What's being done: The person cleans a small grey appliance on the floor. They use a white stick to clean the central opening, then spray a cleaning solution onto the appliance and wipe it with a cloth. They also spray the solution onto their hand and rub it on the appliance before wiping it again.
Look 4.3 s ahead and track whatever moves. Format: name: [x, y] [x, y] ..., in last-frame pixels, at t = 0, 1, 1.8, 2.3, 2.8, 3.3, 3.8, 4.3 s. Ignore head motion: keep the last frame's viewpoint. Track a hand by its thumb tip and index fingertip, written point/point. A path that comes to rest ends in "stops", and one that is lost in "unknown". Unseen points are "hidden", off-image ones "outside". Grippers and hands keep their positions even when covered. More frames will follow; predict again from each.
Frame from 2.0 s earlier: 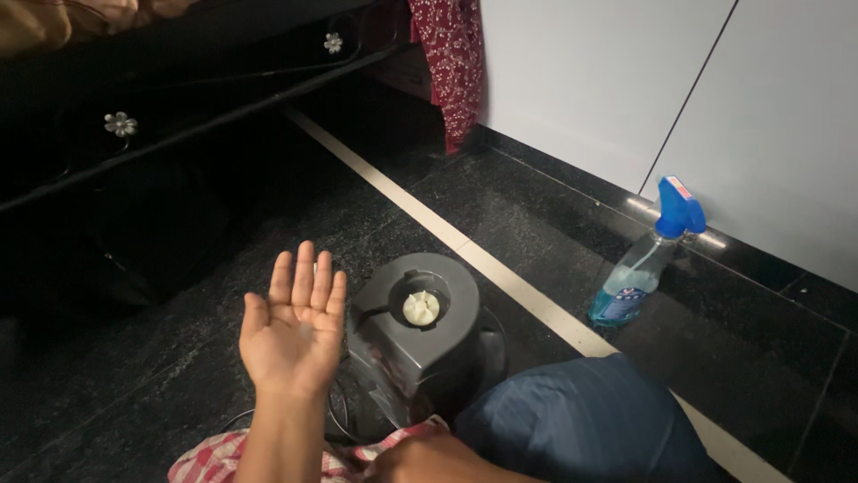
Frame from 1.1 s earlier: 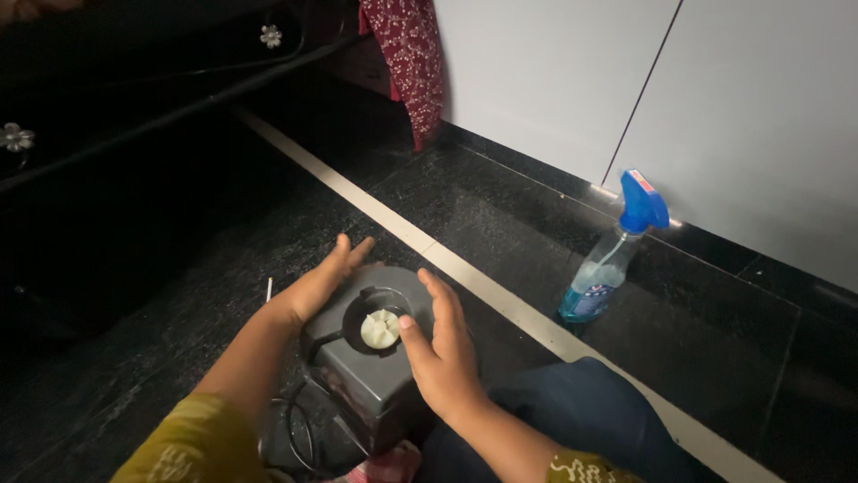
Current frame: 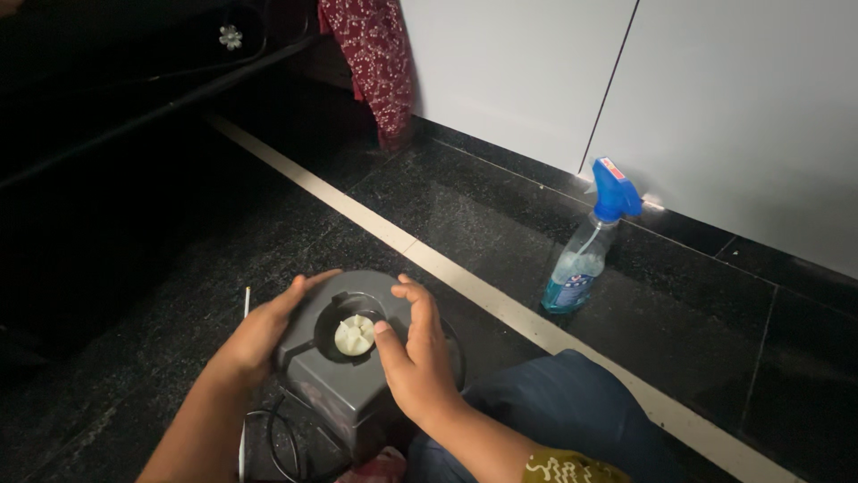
left hand: [303, 274]/[338, 282] [288, 329]/[293, 308] [416, 279]/[415, 277] [292, 293]/[312, 288] [412, 376]/[388, 332] [407, 367]/[381, 328] [409, 288]/[393, 294] [268, 317]/[295, 308]
right hand: [382, 326]/[398, 290] [384, 326]/[399, 286] [386, 327]/[422, 271] [388, 319]/[408, 271] [430, 302]/[413, 266] [428, 299]/[413, 265] [449, 292]/[436, 272] [420, 305]/[398, 295]

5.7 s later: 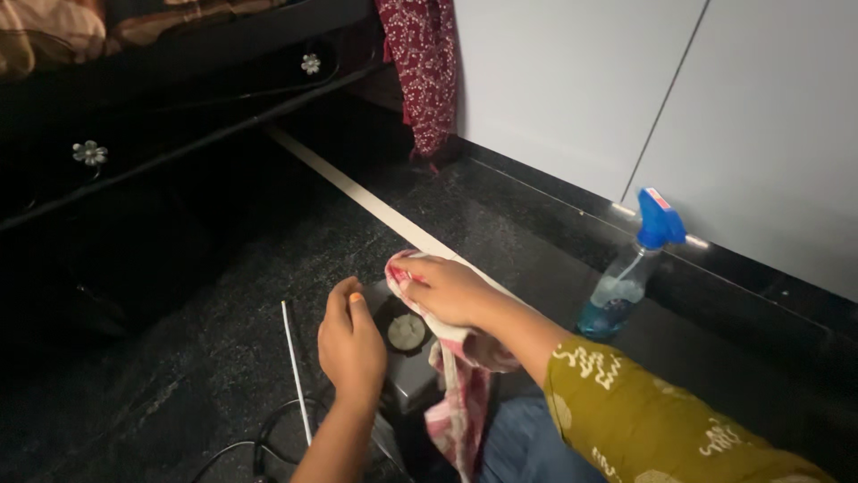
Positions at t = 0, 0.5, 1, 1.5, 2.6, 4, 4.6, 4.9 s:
red and white checked cloth: [456, 349] [415, 326] [442, 315] [453, 322] [431, 322] [435, 317] [226, 382] [383, 340]
grey mixer grinder base: [409, 357] [408, 364] [407, 385] [399, 385] [420, 370] [407, 391] [408, 359] [415, 358]
left hand: [357, 297]/[353, 282] [333, 324]/[309, 306] [348, 300]/[347, 282] [405, 297]/[400, 271] [382, 287]/[359, 257] [382, 324]/[380, 294] [293, 349]/[295, 334] [404, 318]/[403, 278]
right hand: [404, 292]/[392, 272] [348, 317]/[352, 312] [362, 370]/[353, 339] [368, 392]/[352, 377] [375, 309]/[374, 299] [378, 409]/[370, 395] [485, 280]/[475, 270] [458, 299]/[442, 290]

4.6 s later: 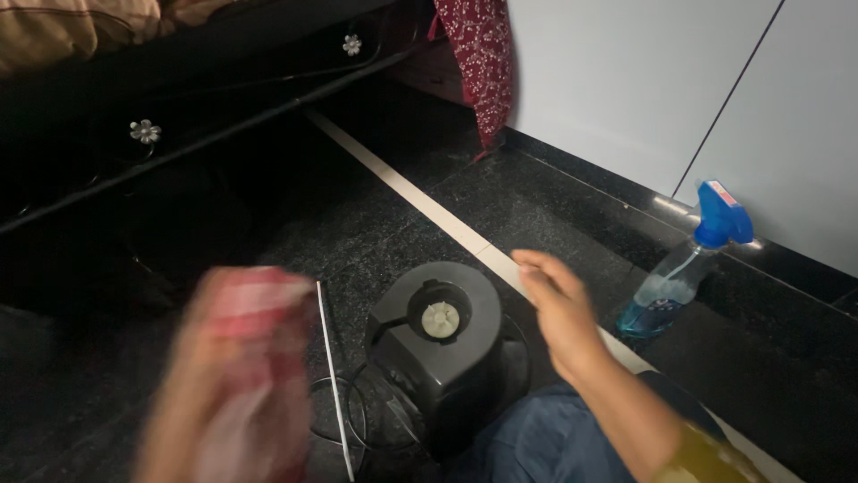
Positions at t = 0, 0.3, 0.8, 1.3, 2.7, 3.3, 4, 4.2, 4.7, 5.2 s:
red and white checked cloth: [257, 362] [420, 319] [390, 345] [365, 314] [388, 396] [352, 422] [681, 344] [784, 412] outside outside
thin white stick: [334, 381] [334, 381] [334, 381] [334, 381] [334, 381] [337, 383] [339, 384] [343, 379] [290, 238] [276, 363]
grey mixer grinder base: [440, 349] [446, 348] [441, 350] [440, 352] [436, 350] [454, 369] stops
left hand: [325, 333]/[325, 318] [438, 307]/[437, 266] [386, 283]/[415, 294] [368, 311]/[382, 301] [356, 335]/[360, 343] [321, 381]/[323, 367] [358, 398]/[338, 377] [352, 382]/[350, 384] [260, 299]/[259, 281] [209, 380]/[218, 375]
right hand: [523, 271]/[512, 260] [493, 289]/[475, 279] [491, 293]/[473, 283] [490, 292]/[473, 281] [489, 289]/[475, 276] [424, 357]/[429, 301] [729, 251]/[728, 240] [796, 352]/[777, 321] [507, 403]/[490, 386] [433, 317]/[430, 307]

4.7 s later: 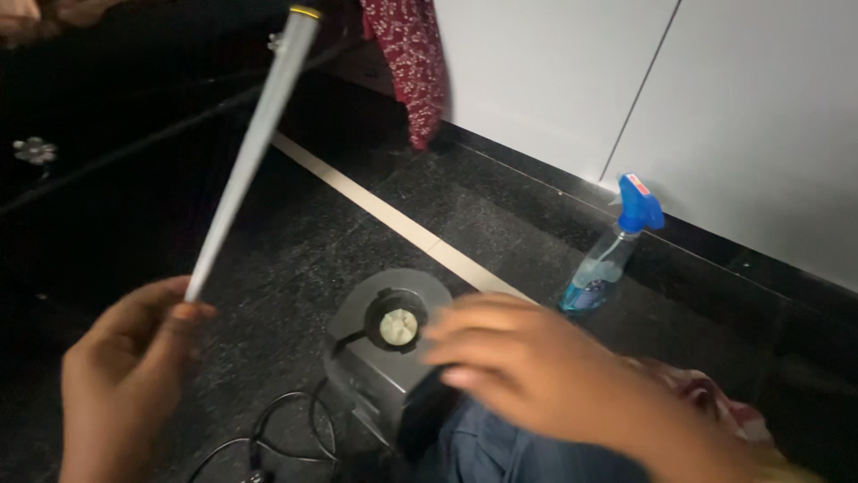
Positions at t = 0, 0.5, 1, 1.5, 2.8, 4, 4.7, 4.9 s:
thin white stick: [214, 241] [213, 376] [242, 358] [167, 241] [314, 373] [204, 400] [235, 408] [257, 401]
left hand: [186, 310]/[184, 290] [140, 402]/[151, 395] [257, 357]/[265, 346] [137, 225]/[149, 210] [303, 391]/[298, 402] [252, 368]/[244, 365] [254, 406]/[256, 416] [270, 388]/[271, 405]
right hand: [446, 379]/[430, 365] [369, 307]/[367, 296] [371, 310]/[367, 303] [284, 387]/[267, 396] [387, 291]/[387, 297] [377, 276]/[371, 266] [432, 259]/[432, 268] [419, 255]/[413, 251]

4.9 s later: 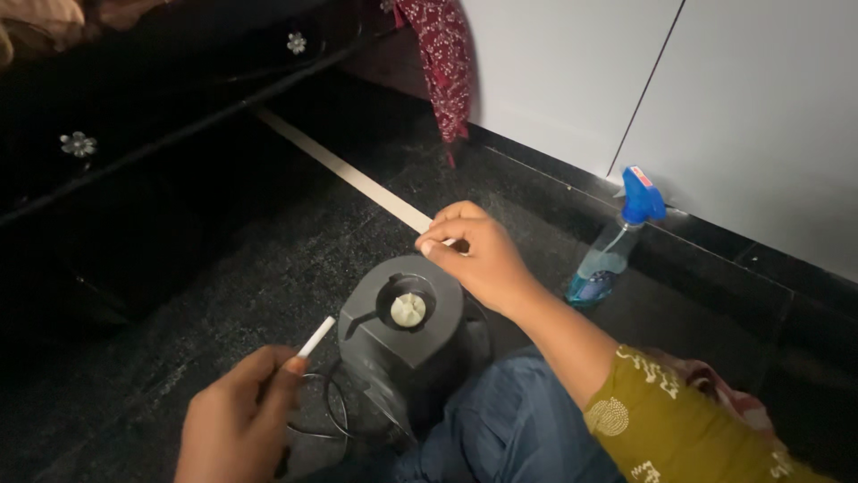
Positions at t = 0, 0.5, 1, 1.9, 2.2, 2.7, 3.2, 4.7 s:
red and white checked cloth: [724, 393] [724, 393] [668, 362] [615, 332] [429, 367] [451, 338] [406, 355] [445, 385]
thin white stick: [284, 373] [293, 360] [315, 367] [316, 367] [371, 382] [379, 372] [380, 367] hidden
left hand: [295, 363]/[296, 380] [307, 341]/[314, 359] [328, 336]/[343, 362] [351, 344]/[350, 351] [414, 350]/[409, 343] [413, 337]/[410, 337] [382, 352]/[401, 371] [410, 386]/[427, 373]
right hand: [436, 242]/[429, 238] [445, 207]/[441, 192] [513, 245]/[514, 239] [637, 298]/[615, 294] [429, 348]/[414, 332] [470, 259]/[461, 271] [426, 325]/[395, 292] [409, 386]/[407, 370]

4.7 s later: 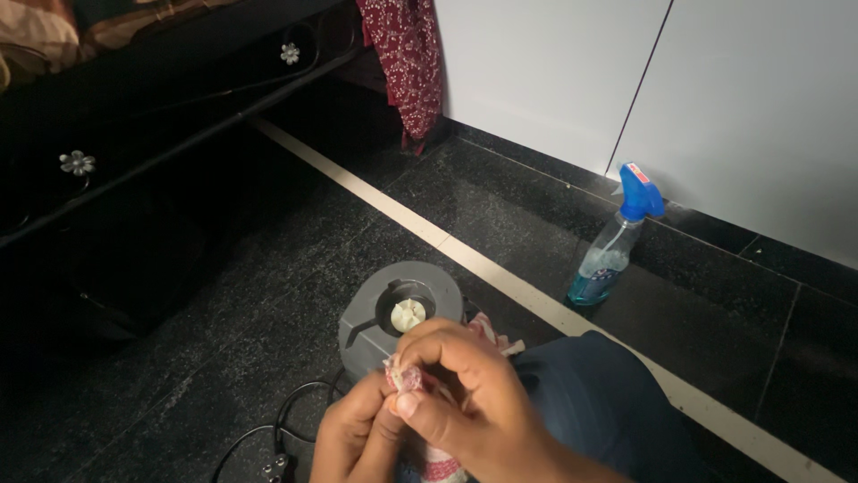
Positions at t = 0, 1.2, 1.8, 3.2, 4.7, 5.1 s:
red and white checked cloth: [432, 402] [457, 381] [423, 398] [699, 389] stops
thin white stick: hidden [429, 367] [391, 353] [210, 441] [227, 254] [123, 409]
left hand: [406, 399]/[424, 385] [430, 374]/[444, 382] [398, 345]/[409, 357] [336, 365]/[335, 367] [82, 334]/[94, 298] [87, 353]/[139, 336]
right hand: [401, 402]/[399, 385] [478, 312]/[466, 315] [409, 324]/[395, 326] [499, 250]/[484, 238] [370, 351]/[363, 366] [403, 262]/[423, 277]

